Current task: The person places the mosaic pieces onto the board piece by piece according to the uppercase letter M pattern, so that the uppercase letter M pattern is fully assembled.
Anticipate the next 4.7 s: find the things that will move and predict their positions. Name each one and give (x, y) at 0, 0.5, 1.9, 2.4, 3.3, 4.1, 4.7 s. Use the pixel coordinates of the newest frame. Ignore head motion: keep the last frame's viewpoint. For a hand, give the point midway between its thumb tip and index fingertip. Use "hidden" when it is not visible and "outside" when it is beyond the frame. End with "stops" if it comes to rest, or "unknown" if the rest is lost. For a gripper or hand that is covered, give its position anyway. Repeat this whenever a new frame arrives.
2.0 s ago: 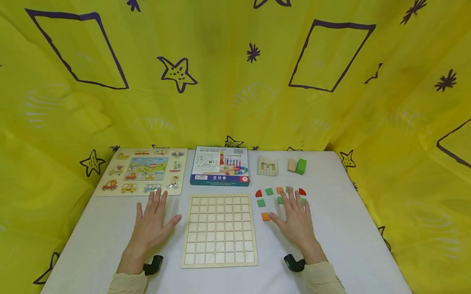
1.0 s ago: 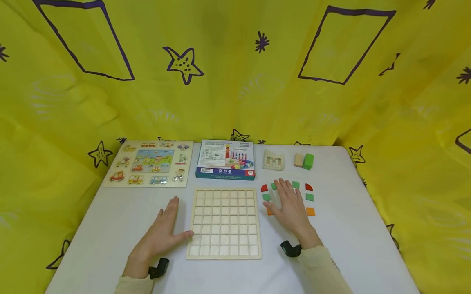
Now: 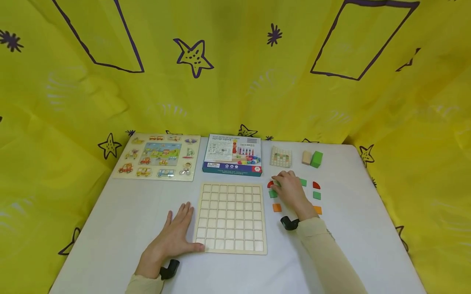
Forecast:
red quarter-circle tile: (270, 185) (270, 184) (263, 180) (244, 185) (218, 199) (214, 203) (213, 203)
right hand: (275, 184) (273, 184) (266, 182) (248, 187) (220, 200) (216, 204) (216, 204)

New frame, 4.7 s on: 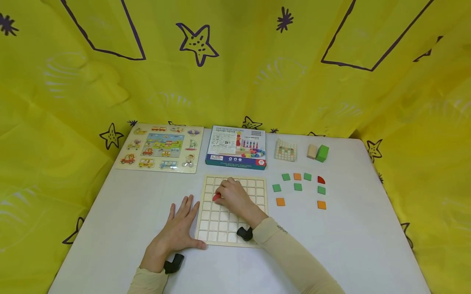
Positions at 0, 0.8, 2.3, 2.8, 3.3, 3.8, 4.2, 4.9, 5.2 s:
green square tile: (286, 176) (286, 176) (286, 176) (286, 177) (286, 177) (280, 175) (268, 175) (235, 189) (229, 194)
right hand: (219, 198) (224, 194) (289, 177) (290, 178) (290, 179) (284, 177) (270, 177) (237, 191) (231, 195)

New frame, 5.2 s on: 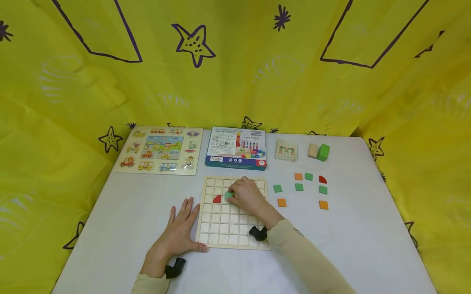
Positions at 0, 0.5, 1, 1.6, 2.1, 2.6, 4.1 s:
right hand: (231, 197) (229, 200) (228, 201) (228, 201) (250, 190) (285, 180) (300, 178)

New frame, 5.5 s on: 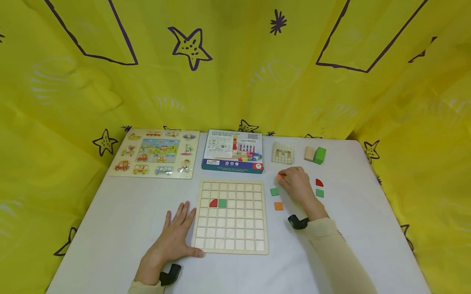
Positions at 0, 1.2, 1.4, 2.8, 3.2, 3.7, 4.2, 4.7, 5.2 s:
orange square tile: (281, 176) (244, 191) (240, 195) (232, 202) stops
right hand: (281, 177) (245, 193) (241, 196) (232, 203) (232, 204) (232, 204) (249, 192) (278, 182) (301, 175)

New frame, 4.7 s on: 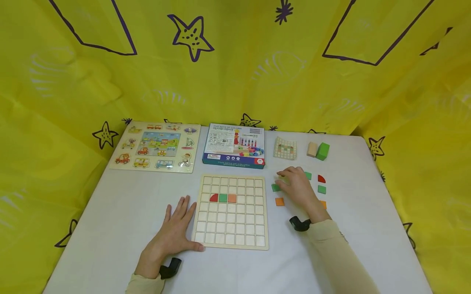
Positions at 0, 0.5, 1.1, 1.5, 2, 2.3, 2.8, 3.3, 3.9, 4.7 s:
green square tile: (308, 176) (308, 176) (308, 175) (308, 175) (306, 174) (300, 172) (282, 173) (264, 183) (249, 193) (243, 198)
right hand: (280, 178) (303, 172) (310, 176) (311, 176) (309, 175) (303, 174) (284, 175) (266, 185) (250, 195) (244, 200)

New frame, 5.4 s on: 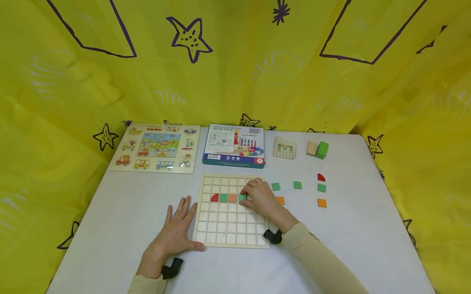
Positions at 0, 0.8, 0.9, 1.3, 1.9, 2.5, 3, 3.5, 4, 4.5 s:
red quarter-circle tile: hidden hidden hidden hidden hidden (322, 176) (322, 175) (322, 174) (313, 172) (284, 176)
right hand: (243, 200) (244, 200) (244, 200) (249, 196) (302, 174) (321, 176) (322, 177) (323, 177) (313, 174) (283, 180)

